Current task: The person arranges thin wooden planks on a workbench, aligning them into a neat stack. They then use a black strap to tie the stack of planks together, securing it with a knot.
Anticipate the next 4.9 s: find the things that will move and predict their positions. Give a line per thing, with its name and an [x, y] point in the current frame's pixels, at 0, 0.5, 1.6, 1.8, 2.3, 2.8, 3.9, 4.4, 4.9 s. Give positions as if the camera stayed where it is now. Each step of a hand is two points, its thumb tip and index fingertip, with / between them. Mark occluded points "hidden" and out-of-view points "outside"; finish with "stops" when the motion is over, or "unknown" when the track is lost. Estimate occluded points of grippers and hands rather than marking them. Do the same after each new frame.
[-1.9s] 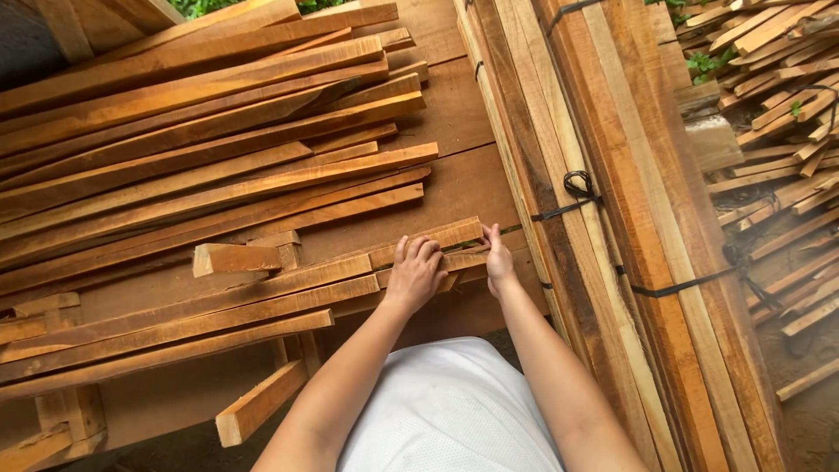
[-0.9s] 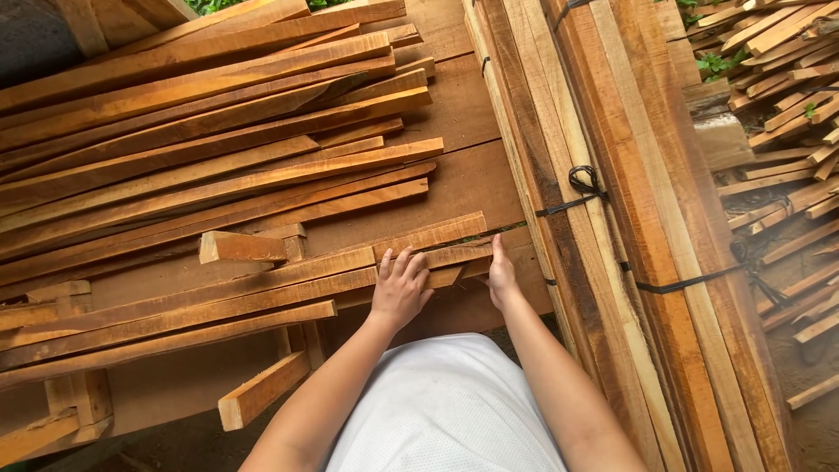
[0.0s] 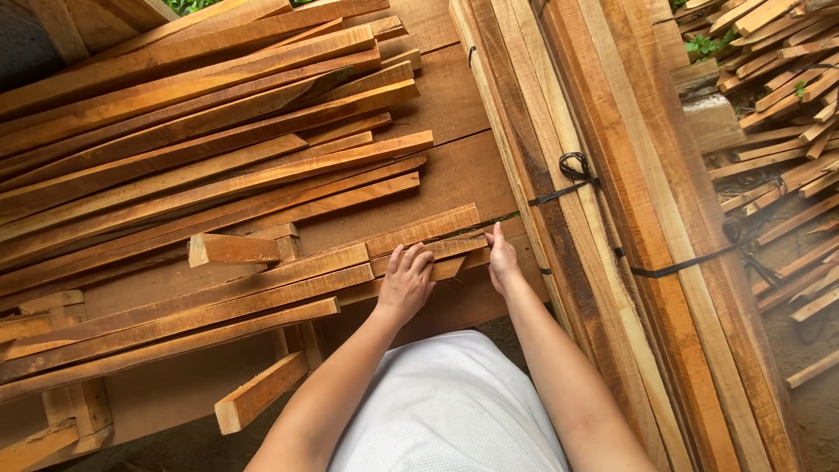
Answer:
stack of thin wooden planks: [246, 300] [257, 297] [218, 299] [198, 305] [179, 305] [181, 305] [213, 297] [219, 297] [225, 291]
left hand: [431, 287]/[429, 264] [448, 283]/[446, 260] [391, 254]/[386, 235] [327, 271]/[308, 231] [288, 315]/[281, 245] [317, 304]/[316, 240] [373, 248]/[370, 237] [385, 248]/[378, 230] [428, 234]/[423, 218]
right hand: [501, 222]/[483, 234] [489, 224]/[482, 235] [442, 224]/[459, 207] [349, 281]/[352, 236] [315, 306]/[297, 250] [351, 296]/[326, 249] [411, 238]/[430, 223] [415, 237]/[421, 219] [472, 181]/[460, 187]

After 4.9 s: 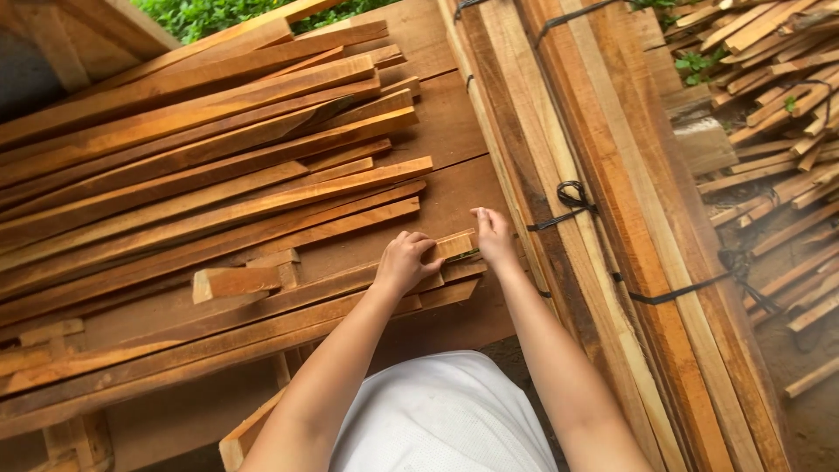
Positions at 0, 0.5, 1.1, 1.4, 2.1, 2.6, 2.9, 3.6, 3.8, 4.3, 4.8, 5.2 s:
stack of thin wooden planks: [243, 329] [254, 317] [247, 329] [251, 332] [255, 328] [244, 335] [243, 341] [261, 329] [255, 333] [243, 333] [243, 338] [235, 338]
left hand: [438, 262]/[433, 246] [461, 258]/[454, 241] [443, 293]/[434, 269] [456, 281]/[450, 264] [474, 276]/[471, 260] [416, 316]/[412, 296] [426, 314]/[423, 296] [484, 295]/[484, 274] [476, 301]/[477, 267] [422, 314]/[407, 252] [421, 314]/[407, 252] [409, 318]/[399, 254]
right hand: [481, 209]/[469, 214] [474, 216]/[457, 223] [500, 222]/[482, 220] [494, 227]/[488, 236] [491, 231]/[482, 240] [495, 232]/[490, 237] [497, 233]/[487, 238] [491, 236]/[478, 241] [492, 237]/[481, 237] [477, 234]/[470, 232] [420, 281]/[425, 252] [439, 309]/[418, 255]

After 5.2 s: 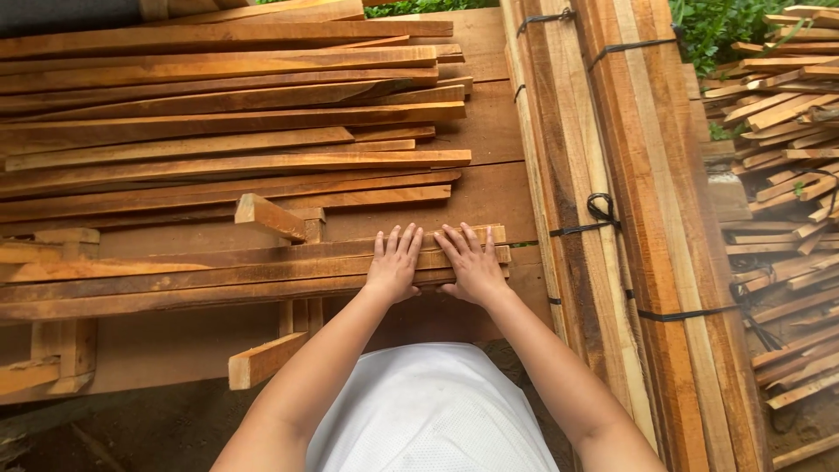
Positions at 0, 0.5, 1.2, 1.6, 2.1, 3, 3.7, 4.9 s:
stack of thin wooden planks: [252, 274] [238, 279] [151, 291] [144, 291] [150, 288] [165, 287] [159, 285] [133, 287]
left hand: [414, 295]/[418, 231] [391, 264]/[394, 242] [233, 304]/[221, 258] [238, 302]/[225, 255] [240, 304]/[226, 258] [146, 317]/[149, 263] [73, 296]/[144, 300] [38, 286]/[113, 298]
right hand: [446, 290]/[437, 234] [404, 284]/[407, 238] [297, 291]/[300, 252] [295, 289]/[300, 251] [282, 301]/[304, 250] [179, 320]/[164, 257] [115, 281]/[182, 261] [100, 282]/[164, 267]

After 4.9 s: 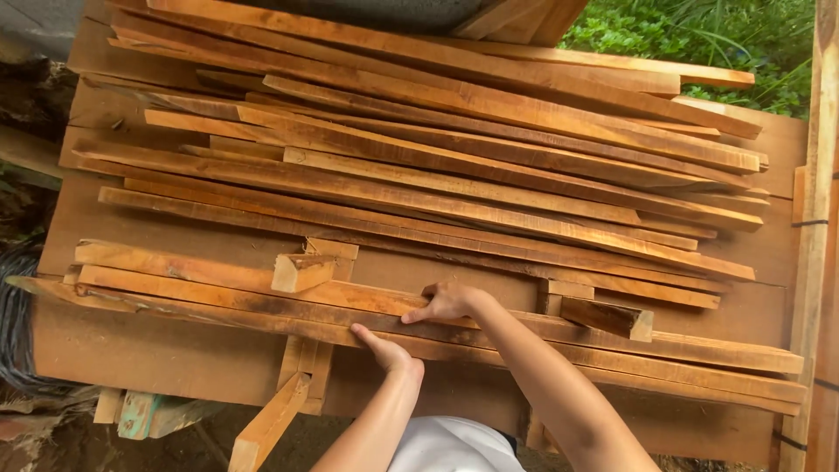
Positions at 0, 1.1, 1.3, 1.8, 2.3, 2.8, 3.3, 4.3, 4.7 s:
left hand: [349, 315]/[373, 324] [347, 310]/[369, 319] [343, 314]/[367, 326] [349, 315]/[370, 329] [350, 325]/[367, 330] [447, 386]/[433, 368] [410, 352]/[424, 298] [465, 366]/[481, 305] [482, 368]/[488, 306]
right hand: [404, 322]/[424, 301] [401, 314]/[428, 296] [390, 319]/[416, 303] [395, 320]/[418, 301] [437, 377]/[449, 301] [453, 371]/[464, 303] [459, 374]/[465, 307] [478, 368]/[506, 307] [505, 343]/[526, 314]

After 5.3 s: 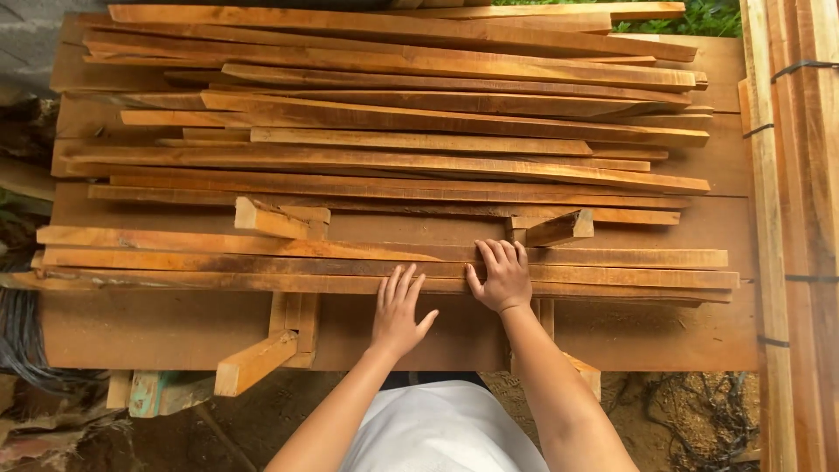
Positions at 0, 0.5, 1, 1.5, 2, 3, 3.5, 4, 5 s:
stack of thin wooden planks: [383, 269] [402, 273] [398, 278] [411, 291] [414, 277] [401, 268] [407, 262] [389, 251] [398, 259]
left hand: [435, 314]/[422, 277] [203, 350]/[215, 346] [204, 257]/[228, 280] [227, 272]/[237, 297] [278, 307]/[266, 265] [302, 295]/[276, 246] [288, 300]/[265, 254] [79, 343]/[82, 331] outside
right hand: [469, 267]/[477, 242] [346, 292]/[347, 280] [195, 258]/[239, 250] [186, 269]/[249, 251] [337, 312]/[344, 252] [365, 298]/[361, 241] [337, 295]/[339, 255] [92, 307]/[95, 297] [26, 321]/[45, 316]

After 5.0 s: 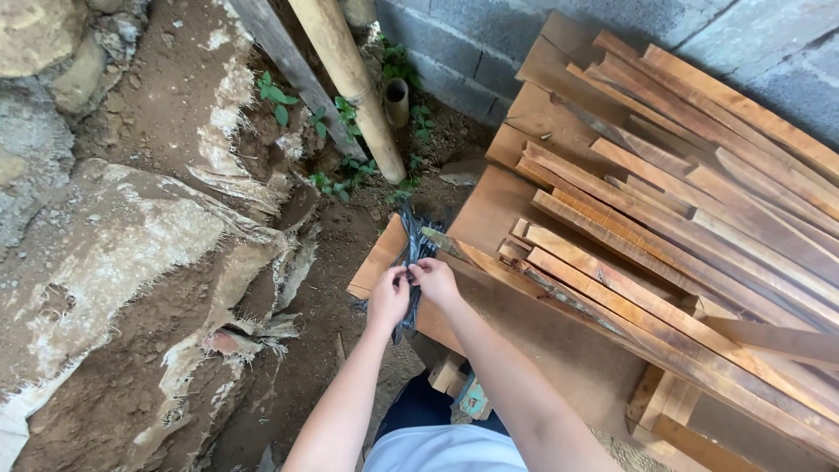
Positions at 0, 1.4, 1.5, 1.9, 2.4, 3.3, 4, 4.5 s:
stack of thin wooden planks: [675, 341] [675, 341] [675, 341] [675, 341] [675, 341] [675, 341] [686, 378] [703, 378]
black strap: [409, 275] [618, 348] [641, 361] [702, 395] [721, 376] [662, 442] [684, 435] [689, 446]
left hand: [404, 281]/[406, 271] [555, 307]/[553, 309] [612, 324]/[611, 326] [711, 335]/[708, 338] [709, 351]/[703, 358] [573, 335]/[590, 330] [676, 398]/[672, 418] [682, 408]/[672, 392]
right hand: [410, 267]/[415, 266] [665, 314]/[651, 303] [680, 331]/[665, 321] [716, 374]/[699, 361] [706, 303]/[696, 297] [664, 284]/[653, 297] [690, 353]/[699, 329] [749, 420]/[735, 387]

